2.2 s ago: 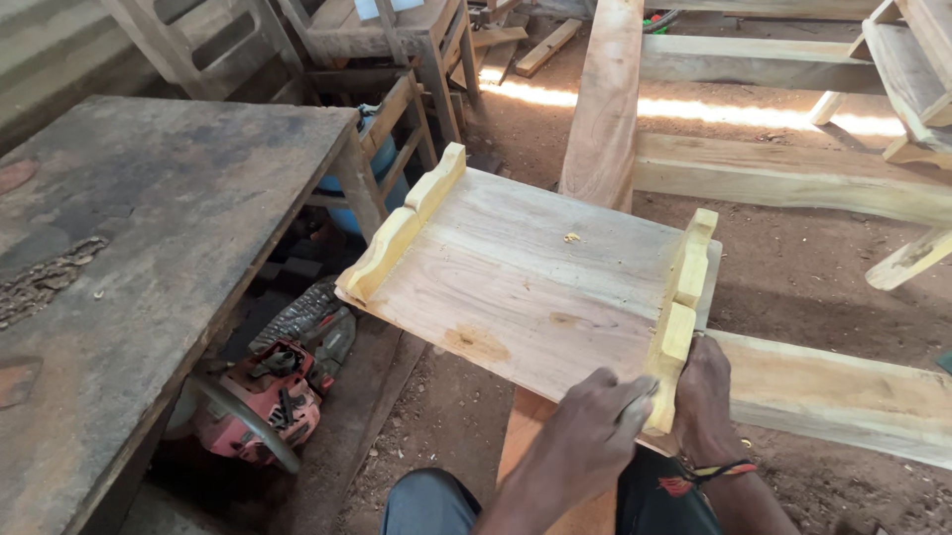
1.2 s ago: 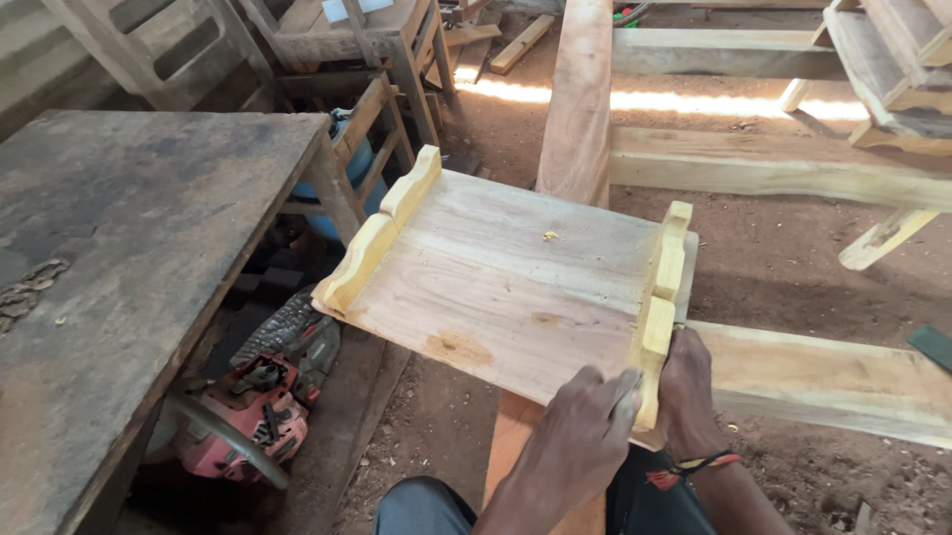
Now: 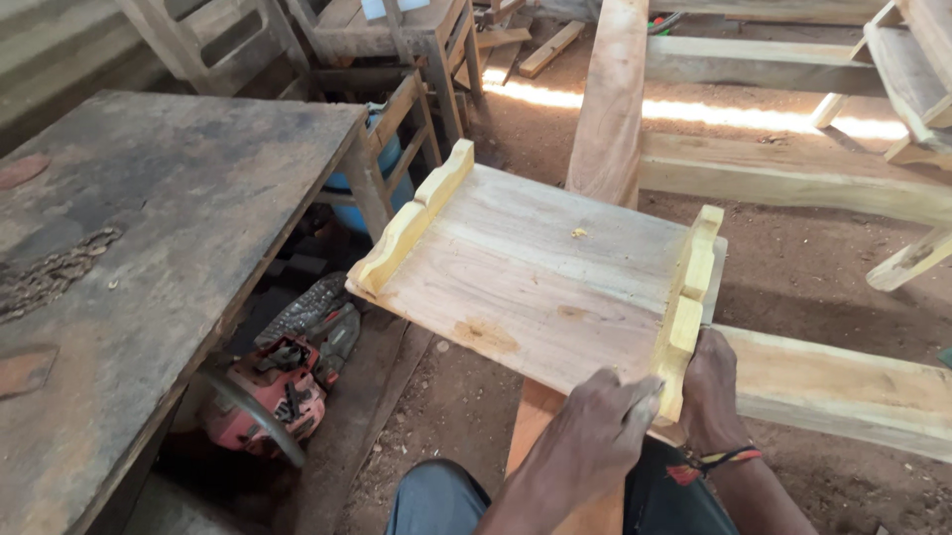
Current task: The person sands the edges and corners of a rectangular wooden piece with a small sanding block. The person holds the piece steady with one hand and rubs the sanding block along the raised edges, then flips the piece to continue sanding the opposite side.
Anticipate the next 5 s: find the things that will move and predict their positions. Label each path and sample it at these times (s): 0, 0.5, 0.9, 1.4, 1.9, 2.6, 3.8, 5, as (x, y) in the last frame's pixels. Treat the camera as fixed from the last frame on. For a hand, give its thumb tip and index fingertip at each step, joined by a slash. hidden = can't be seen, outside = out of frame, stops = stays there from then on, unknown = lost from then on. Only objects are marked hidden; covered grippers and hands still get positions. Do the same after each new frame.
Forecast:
small flat dark sanding block: (650, 394) (643, 399) (177, 277) (588, 347) (667, 390) (660, 396) (648, 400) (652, 389)
left hand: (650, 403)/(657, 380) (635, 403)/(648, 375) (200, 291)/(193, 270) (600, 360)/(604, 323) (676, 396)/(673, 366) (665, 400)/(667, 377) (648, 403)/(656, 390) (655, 394)/(659, 378)

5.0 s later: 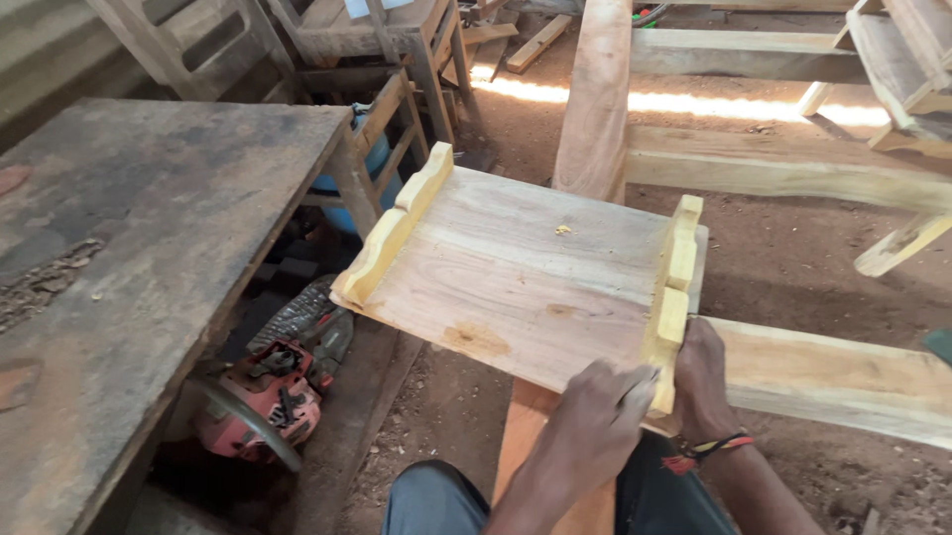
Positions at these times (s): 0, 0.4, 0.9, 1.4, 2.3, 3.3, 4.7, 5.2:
wooden board with two yellow raised edges: (522, 278) (525, 272) (524, 272) (529, 279) (525, 275) (524, 280) (524, 277) (499, 288)
small flat dark sanding block: (643, 383) (644, 385) (643, 375) (651, 379) (644, 380) (642, 387) (612, 366) (622, 284)
left hand: (646, 389)/(650, 373) (648, 391)/(654, 370) (644, 381)/(650, 366) (655, 384)/(656, 373) (648, 382)/(645, 390) (648, 392)/(651, 382) (619, 366)/(615, 363) (636, 275)/(627, 285)
right hand: (672, 328)/(661, 340) (682, 319)/(666, 332) (678, 321)/(667, 336) (682, 325)/(669, 338) (678, 322)/(667, 333) (673, 322)/(661, 331) (680, 316)/(662, 326) (691, 259)/(688, 262)

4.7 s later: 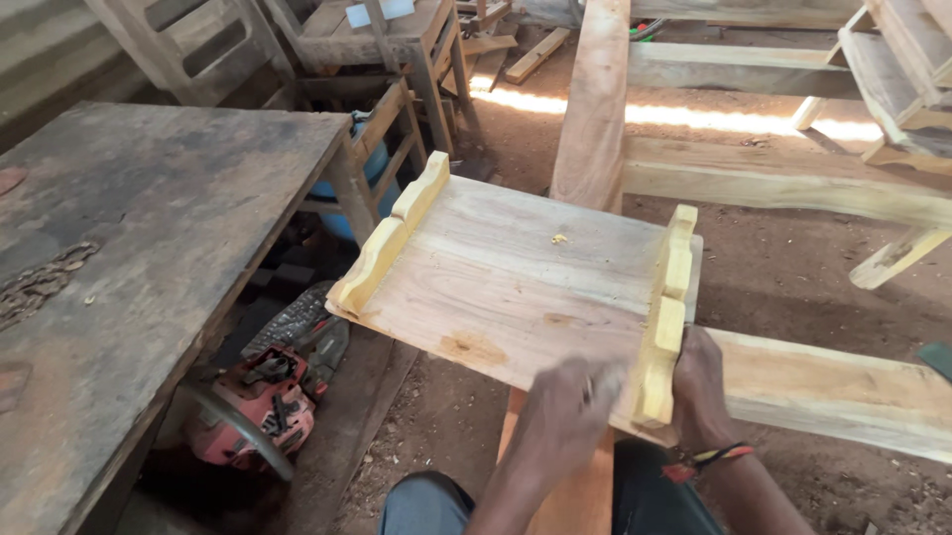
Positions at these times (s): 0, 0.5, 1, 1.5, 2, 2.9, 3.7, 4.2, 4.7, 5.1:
wooden board with two yellow raised edges: (518, 287) (494, 298) (494, 295) (491, 299) (477, 303) (482, 310) (501, 285) (497, 288) (505, 300) (502, 296)
small flat dark sanding block: (607, 377) (617, 295) (626, 276) (740, 289) (701, 311) (690, 292) (691, 336) (684, 353) (699, 371) (682, 345)
left hand: (613, 378)/(609, 374) (630, 286)/(621, 296) (629, 274)/(631, 281) (686, 345)/(667, 285) (682, 334)/(671, 261) (665, 353)/(614, 250) (678, 399)/(632, 272) (686, 396)/(630, 273) (678, 373)/(634, 271) (693, 405)/(635, 280)
right hand: (673, 327)/(655, 337) (684, 270)/(680, 273) (654, 309)/(642, 263) (773, 301)/(765, 278) (722, 346)/(714, 307) (708, 324)/(696, 286) (714, 381)/(694, 323) (715, 404)/(696, 346) (732, 422)/(708, 365) (725, 400)/(698, 343)

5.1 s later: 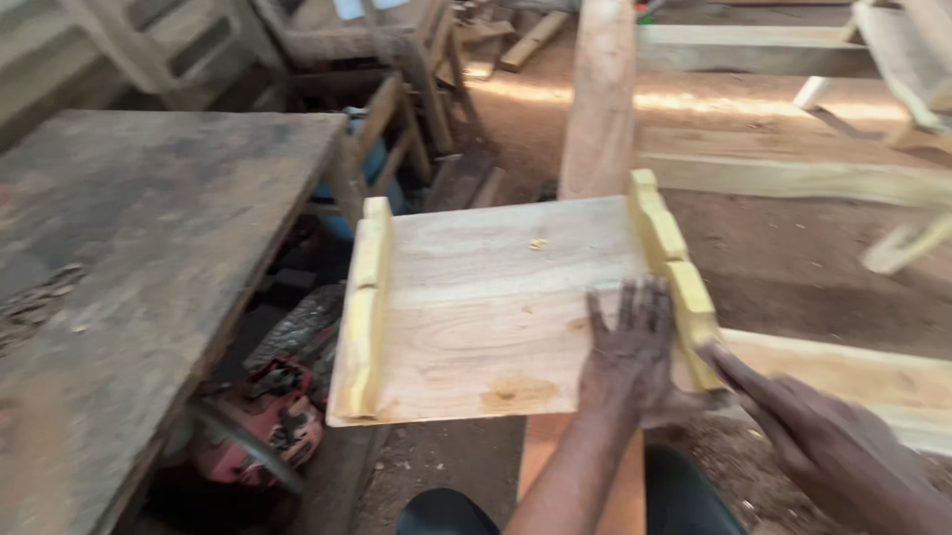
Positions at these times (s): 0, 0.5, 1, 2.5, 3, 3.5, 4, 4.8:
wooden board with two yellow raised edges: (515, 303) (511, 305) (517, 312) (525, 321) (526, 318) (527, 319) (528, 304) (542, 317)
small flat dark sanding block: (712, 357) (717, 369) (736, 392) (763, 356) (751, 373) (771, 371) (785, 368) (752, 364)
left hand: (724, 421)/(660, 286) (726, 415)/(660, 281) (720, 413)/(656, 286) (740, 412)/(666, 291) (752, 411)/(672, 288) (731, 447)/(678, 312) (736, 457)/(673, 316) (742, 473)/(687, 324)
right hand: (761, 417)/(729, 355) (752, 426)/(731, 367) (766, 447)/(743, 384) (792, 361)/(769, 375) (768, 385)/(746, 372) (810, 391)/(794, 416) (820, 403)/(789, 377) (769, 377)/(758, 356)

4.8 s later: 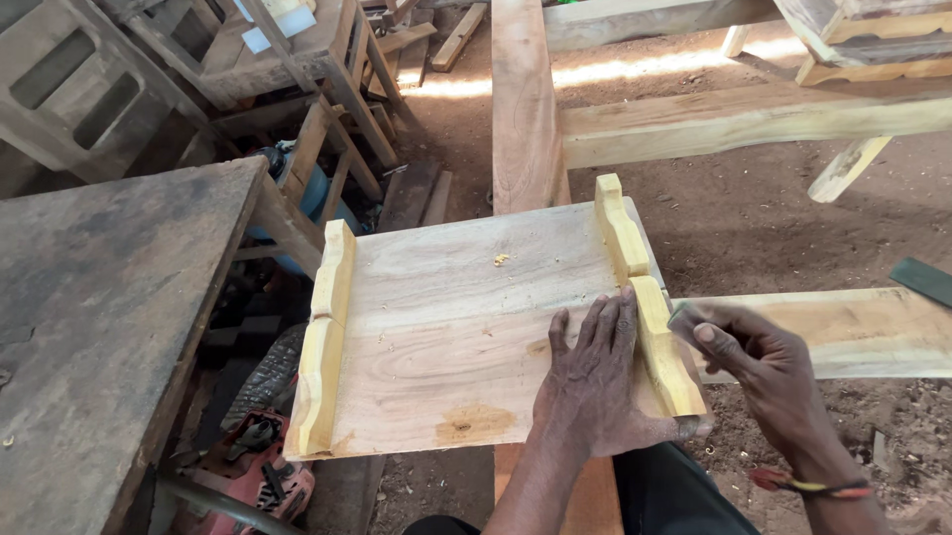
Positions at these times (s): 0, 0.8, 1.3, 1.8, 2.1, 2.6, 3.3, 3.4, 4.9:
small flat dark sanding block: (689, 325) (673, 320) (678, 353) (666, 330) (656, 326) (690, 362) (701, 404) (772, 346) (652, 268)
left hand: (696, 436)/(620, 300) (688, 429)/(630, 305) (699, 432)/(622, 297) (702, 437)/(634, 301) (697, 437)/(630, 301) (693, 433)/(626, 296) (686, 439)/(630, 297) (685, 435)/(623, 297) (625, 498)/(597, 404)
right hand: (705, 336)/(695, 316) (687, 326)/(687, 323) (694, 353)/(690, 348) (682, 337)/(681, 336) (669, 325)/(672, 327) (708, 367)/(701, 362) (738, 402)/(731, 390) (809, 364)/(783, 356) (679, 306)/(658, 253)

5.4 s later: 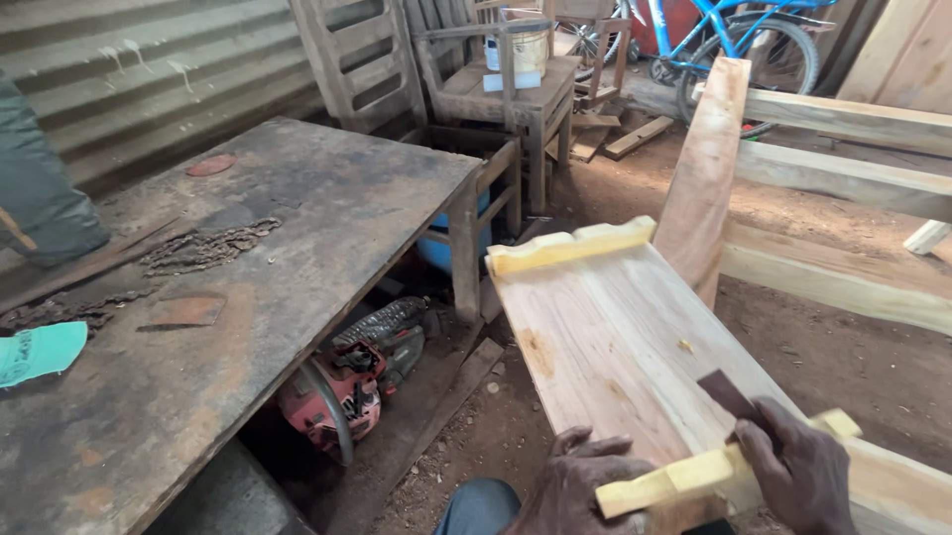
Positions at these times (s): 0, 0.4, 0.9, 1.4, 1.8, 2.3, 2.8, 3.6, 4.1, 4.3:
wooden board with two yellow raised edges: (640, 366) (716, 377) (735, 343) (742, 346) (739, 347) (748, 347) (747, 342) (749, 357) (750, 349) (750, 348)
small flat dark sanding block: (727, 395) (787, 428) (823, 381) (694, 412) (679, 409) (694, 420) (693, 392) (697, 423) (696, 429) (695, 404)
left hand: (640, 518)/(646, 473) (649, 502)/(652, 467) (698, 454)/(695, 417) (704, 463)/(667, 355) (705, 466)/(653, 346) (709, 452)/(655, 340) (700, 466)/(695, 389) (700, 463)/(705, 414) (701, 460)/(706, 408) (698, 469)/(700, 413)
right hand: (737, 420)/(740, 420) (790, 465)/(805, 453) (832, 410)/(833, 385) (716, 451)/(693, 397) (708, 441)/(687, 405) (710, 469)/(691, 408) (708, 475)/(703, 414) (705, 497)/(701, 419) (712, 505)/(698, 423) (705, 484)/(702, 412)

